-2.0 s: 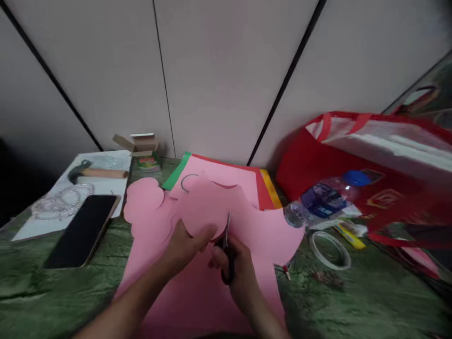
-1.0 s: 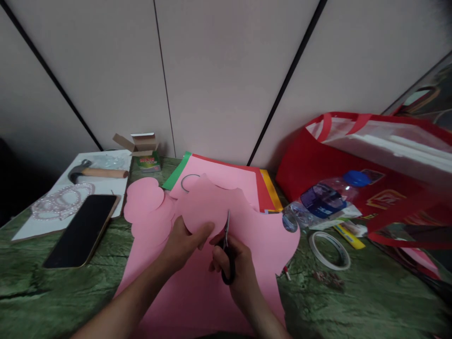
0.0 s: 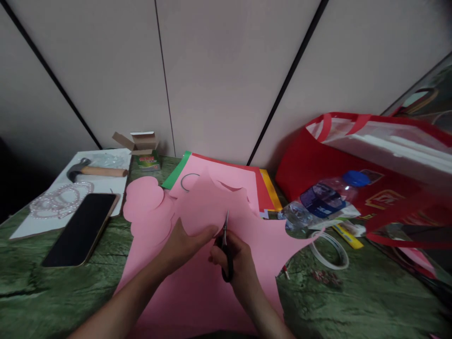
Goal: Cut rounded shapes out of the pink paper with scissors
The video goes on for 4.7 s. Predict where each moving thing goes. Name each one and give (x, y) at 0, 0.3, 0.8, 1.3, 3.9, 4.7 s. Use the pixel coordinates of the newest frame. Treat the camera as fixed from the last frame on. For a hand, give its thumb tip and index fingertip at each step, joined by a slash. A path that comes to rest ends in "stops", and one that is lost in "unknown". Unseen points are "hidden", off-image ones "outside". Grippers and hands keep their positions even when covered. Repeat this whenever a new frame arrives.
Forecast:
left hand: (216, 226)/(216, 222) (215, 227)/(216, 227) (214, 229)/(214, 232) (211, 226)/(213, 225) (216, 229)/(214, 228) (215, 228)/(215, 230)

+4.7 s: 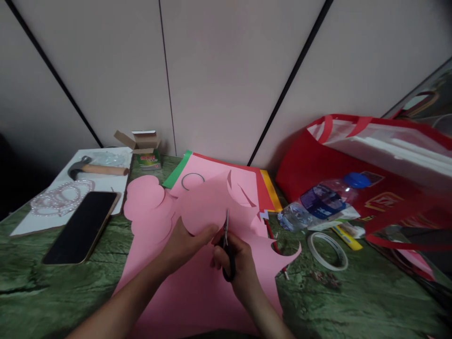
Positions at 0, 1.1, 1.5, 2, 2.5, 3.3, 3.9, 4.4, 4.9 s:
left hand: (216, 227)/(216, 229) (216, 224)/(216, 227) (217, 227)/(218, 237) (216, 227)/(217, 233) (214, 227)/(215, 234) (212, 224)/(212, 231) (208, 213)/(206, 220) (218, 227)/(216, 238) (219, 232)/(219, 227)

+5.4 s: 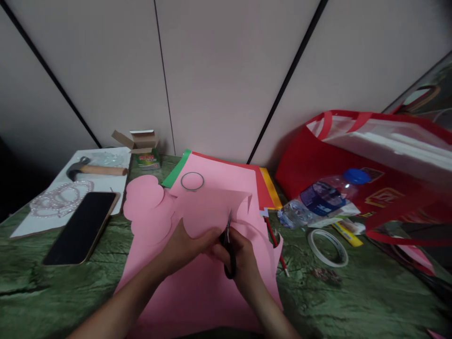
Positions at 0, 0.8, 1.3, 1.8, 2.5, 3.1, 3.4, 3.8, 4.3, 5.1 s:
left hand: (218, 230)/(221, 230) (216, 227)/(219, 233) (216, 227)/(221, 234) (215, 226)/(221, 232) (213, 221)/(211, 231) (212, 219)/(200, 239) (214, 220)/(206, 241) (220, 230)/(218, 244) (220, 232)/(218, 240) (218, 227)/(216, 235)

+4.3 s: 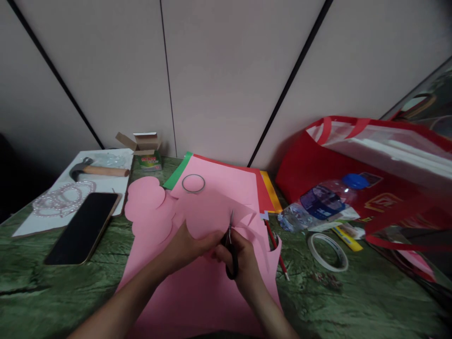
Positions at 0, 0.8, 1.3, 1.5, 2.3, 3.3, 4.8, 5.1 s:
left hand: (221, 234)/(219, 242) (219, 229)/(217, 237) (218, 229)/(215, 242) (218, 228)/(216, 243) (216, 228)/(210, 243) (219, 231)/(214, 244) (216, 227)/(210, 241) (215, 227)/(207, 242)

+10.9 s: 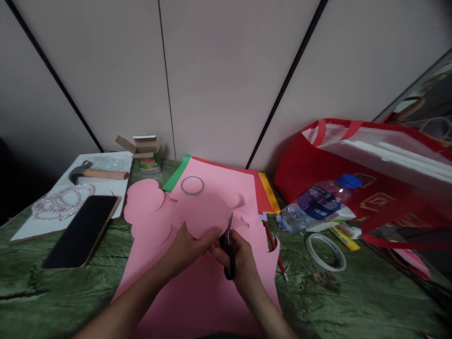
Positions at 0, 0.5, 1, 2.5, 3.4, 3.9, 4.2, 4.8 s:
rounded pink paper piece: (206, 217) (207, 215) (207, 214) (203, 213) (206, 213) (208, 211) (211, 207) (205, 203)
left hand: (218, 230)/(213, 243) (216, 229)/(211, 242) (215, 228)/(210, 242) (214, 226)/(209, 240) (214, 229)/(215, 233) (214, 225)/(203, 245) (214, 220)/(204, 242) (212, 217)/(203, 238)
right hand: (209, 251)/(219, 244) (212, 247)/(218, 240) (214, 249)/(217, 241) (210, 251)/(214, 244) (214, 249)/(217, 241) (214, 248)/(217, 242) (218, 242)/(219, 241) (220, 237)/(218, 238)

